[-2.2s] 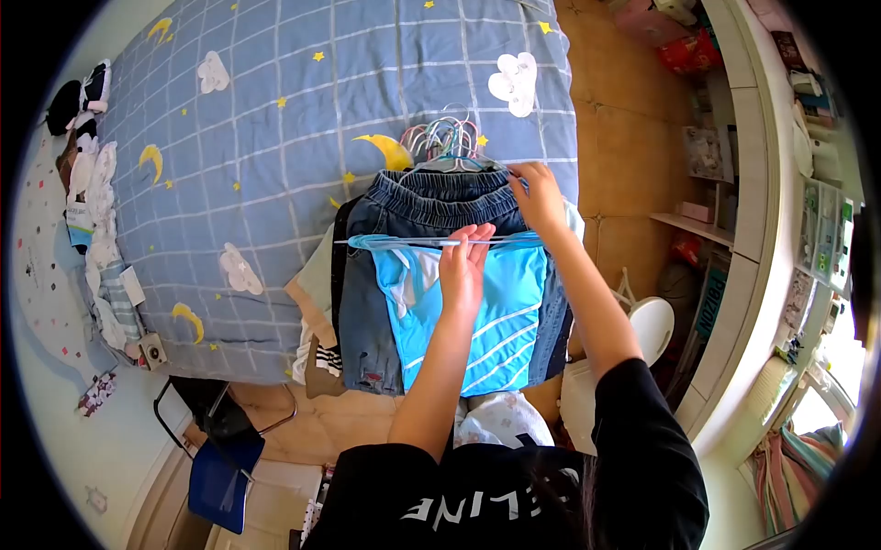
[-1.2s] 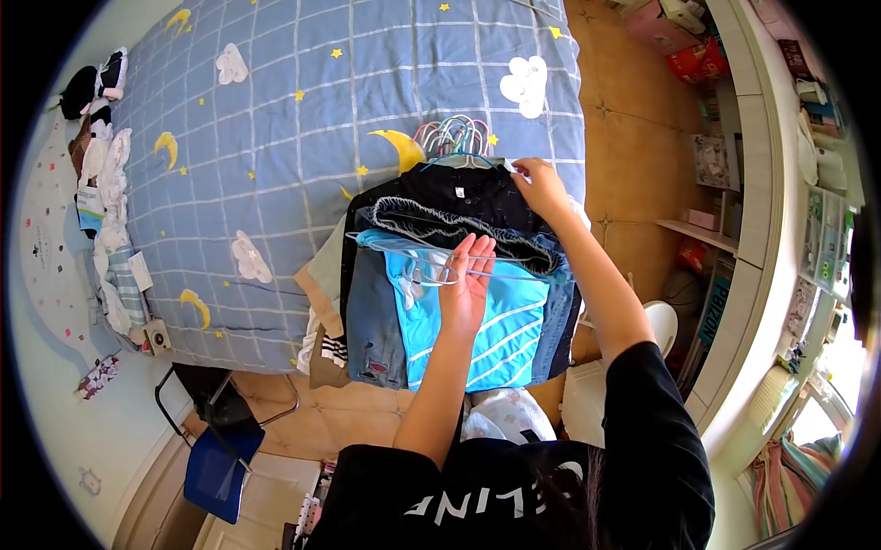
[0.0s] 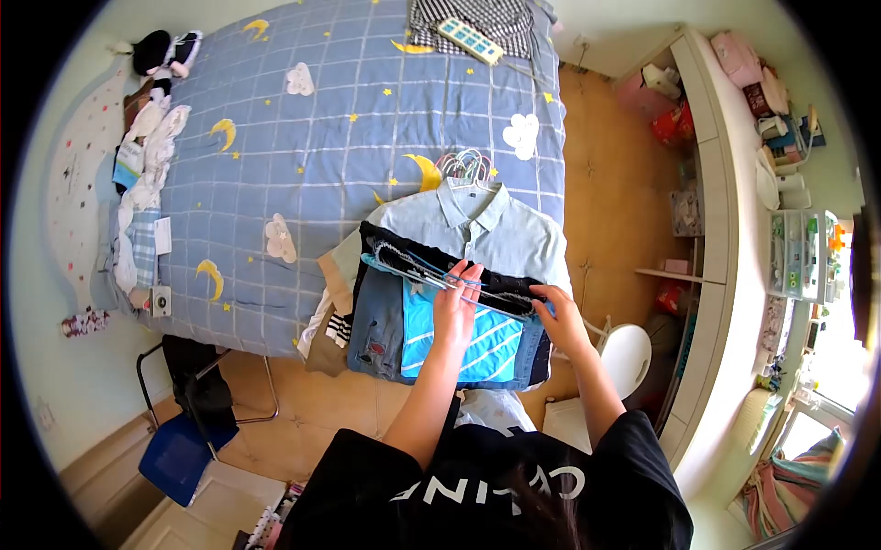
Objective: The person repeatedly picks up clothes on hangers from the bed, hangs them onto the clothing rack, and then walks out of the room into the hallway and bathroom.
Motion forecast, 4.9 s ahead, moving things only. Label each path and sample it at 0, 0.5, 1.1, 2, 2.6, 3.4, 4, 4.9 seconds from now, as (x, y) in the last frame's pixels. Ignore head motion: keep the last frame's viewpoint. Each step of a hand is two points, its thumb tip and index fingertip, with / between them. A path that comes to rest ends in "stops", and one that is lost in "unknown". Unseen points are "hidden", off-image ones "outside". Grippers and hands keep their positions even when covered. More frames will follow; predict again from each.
bright blue tank top on hanger: (461, 337) (469, 468) outside outside outside outside stops
blue jeans on hanger: (381, 319) (378, 375) (350, 482) outside outside outside outside outside
black speckled top on hanger: (434, 258) (424, 438) outside outside outside outside outside outside
left hand: (463, 280)/(464, 263) (387, 473)/(384, 447) outside outside outside outside outside outside
right hand: (536, 304)/(535, 290) (490, 461)/(472, 446) outside outside outside outside outside outside

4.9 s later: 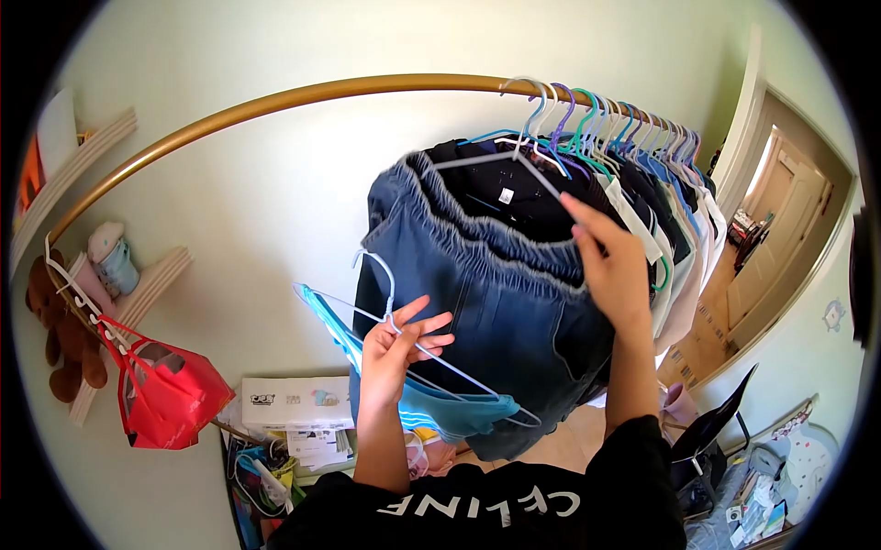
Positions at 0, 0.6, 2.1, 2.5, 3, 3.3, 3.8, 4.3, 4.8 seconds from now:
bright blue tank top on hanger: (427, 408) (423, 402) (460, 312) stops
blue jeans on hanger: (489, 316) (536, 374) stops
left hand: (412, 323)/(424, 299) (417, 312)/(420, 284) (526, 395)/(541, 392) outside unknown
right hand: (581, 230)/(570, 200) (532, 293)/(532, 267) (674, 446)/(693, 421) unknown

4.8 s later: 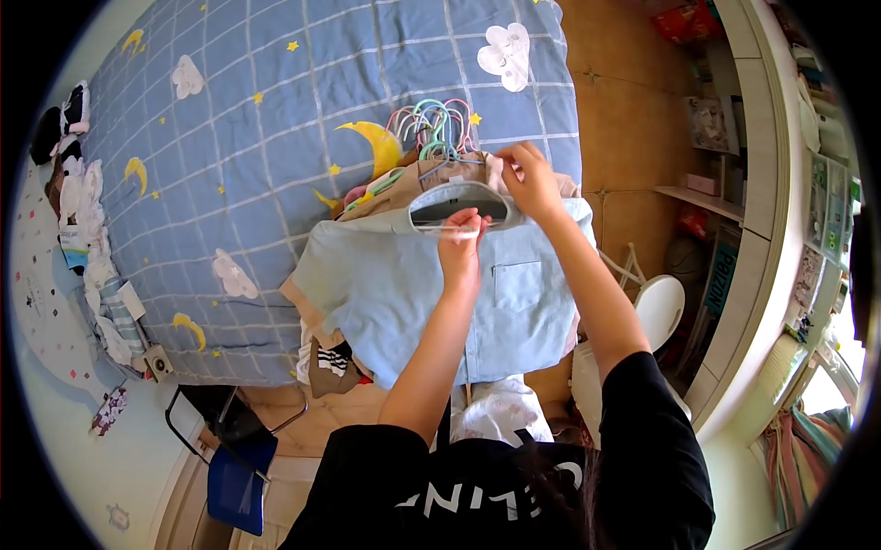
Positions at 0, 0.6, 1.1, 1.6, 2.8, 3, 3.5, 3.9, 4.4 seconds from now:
light blue collared shirt on hanger: (447, 289) (431, 316) (402, 345) (415, 476) outside outside outside outside outside
beige collared shirt on hanger: (447, 179) (458, 239) (442, 302) (508, 497) outside outside outside outside outside
multicolored tank top on green hanger: (372, 192) (398, 232) (433, 355) outside outside outside outside outside outside
left hand: (475, 218)/(472, 213) (462, 239)/(459, 244) (478, 374)/(462, 358) outside outside outside outside outside outside
right hand: (503, 166)/(500, 159) (506, 267)/(504, 250) (524, 396)/(523, 386) outside outside outside outside outside outside

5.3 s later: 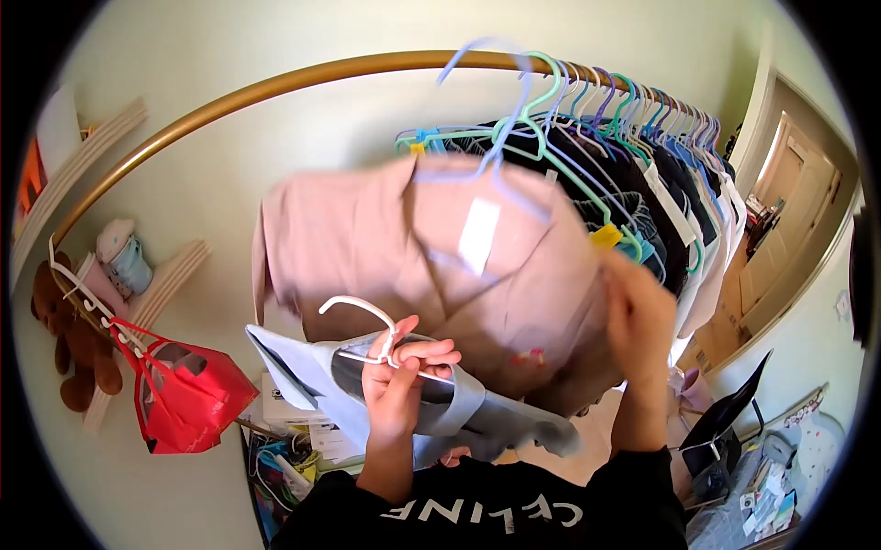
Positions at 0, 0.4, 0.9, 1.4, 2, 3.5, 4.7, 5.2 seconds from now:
light blue collared shirt on hanger: (420, 412) (401, 396) (416, 381) (448, 297) (465, 288) hidden hidden hidden
beige collared shirt on hanger: (461, 289) (472, 282) (617, 249) stops
left hand: (409, 359)/(407, 316) (385, 340)/(390, 302) (382, 325)/(400, 292) (397, 390)/(390, 304) (440, 401)/(460, 340) unknown
right hand: (612, 275)/(602, 257) (594, 227)/(595, 198) (489, 389)/(480, 364) (613, 265)/(610, 242) (632, 317)/(643, 293) unknown

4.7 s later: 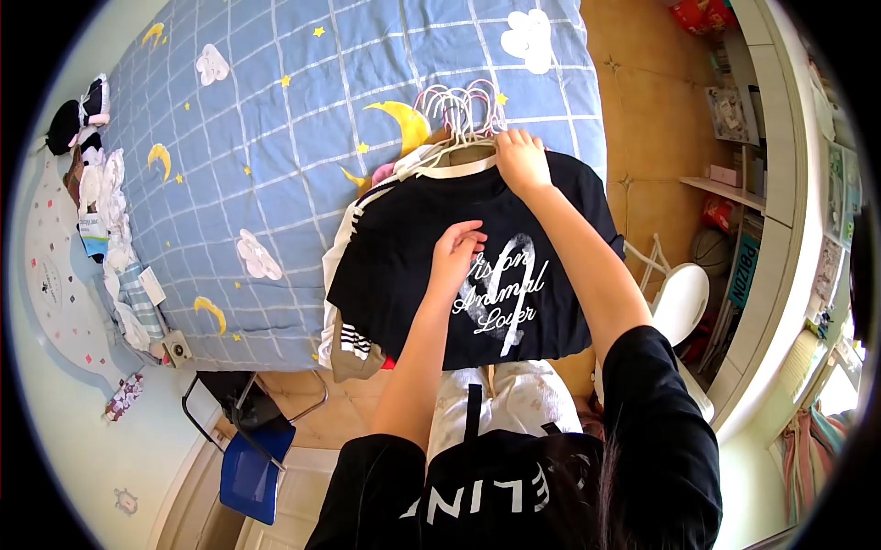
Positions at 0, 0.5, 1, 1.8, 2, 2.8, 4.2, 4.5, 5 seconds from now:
black printed T-shirt on hanger: (482, 268) (492, 265) (498, 284) (488, 347) (488, 400) outside outside outside outside
black and white striped top on hanger: (354, 340) (354, 340) (434, 209) (429, 254) (429, 286) (465, 477) outside outside outside
brown leather jacket on hanger: (354, 363) (354, 363) (354, 363) (483, 235) (496, 260) (545, 411) outside outside outside
left hand: (473, 237)/(480, 223) (491, 199)/(482, 181) (483, 202)/(493, 192) (473, 279)/(479, 264) (475, 335)/(479, 318) (505, 530)/(508, 518) outside outside outside
right hand: (505, 151)/(501, 144) (507, 161)/(512, 153) (510, 186)/(501, 184) (543, 295)/(538, 278) (537, 349)/(538, 325) (596, 470)/(591, 458) outside outside outside

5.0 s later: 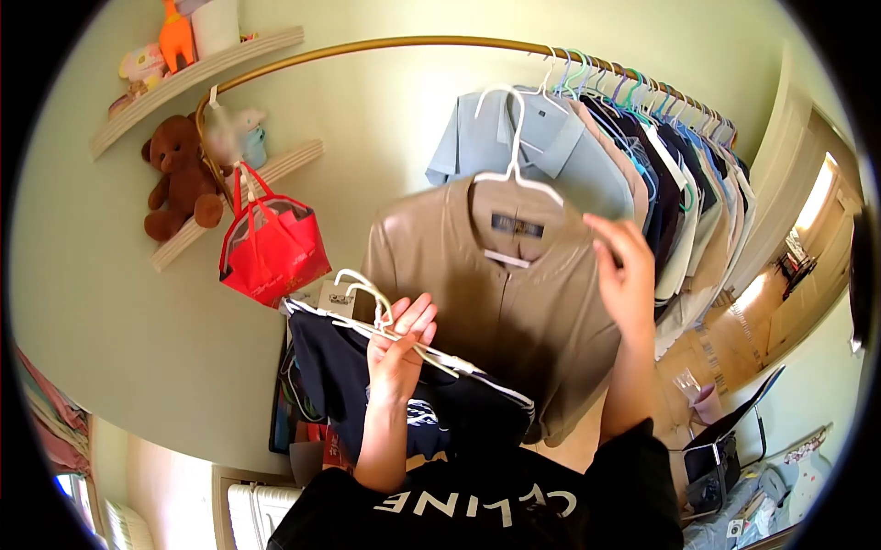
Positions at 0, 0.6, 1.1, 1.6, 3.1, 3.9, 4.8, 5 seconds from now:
black printed T-shirt on hanger: (413, 406) (443, 355) (455, 347) (468, 341) (464, 336) (486, 208) (478, 216) (478, 216)
black and white striped top on hanger: (475, 375) (494, 304) (518, 279) (537, 248) (513, 161) stops
brown leather jacket on hanger: (502, 309) (515, 209) (532, 190) stops
left hand: (412, 335)/(405, 299) (439, 278)/(428, 249) (480, 259)/(457, 217) (506, 254)/(487, 210) (459, 238)/(441, 199) (404, 205)/(400, 175) (577, 296)/(614, 293) (651, 414)/(674, 424)
right hand: (604, 242)/(592, 218) (576, 150)/(571, 130) (512, 296)/(502, 292) (546, 268)/(541, 264) (526, 274)/(520, 256) (546, 114)/(543, 102) (652, 382)/(658, 378) (637, 546)/(642, 547)

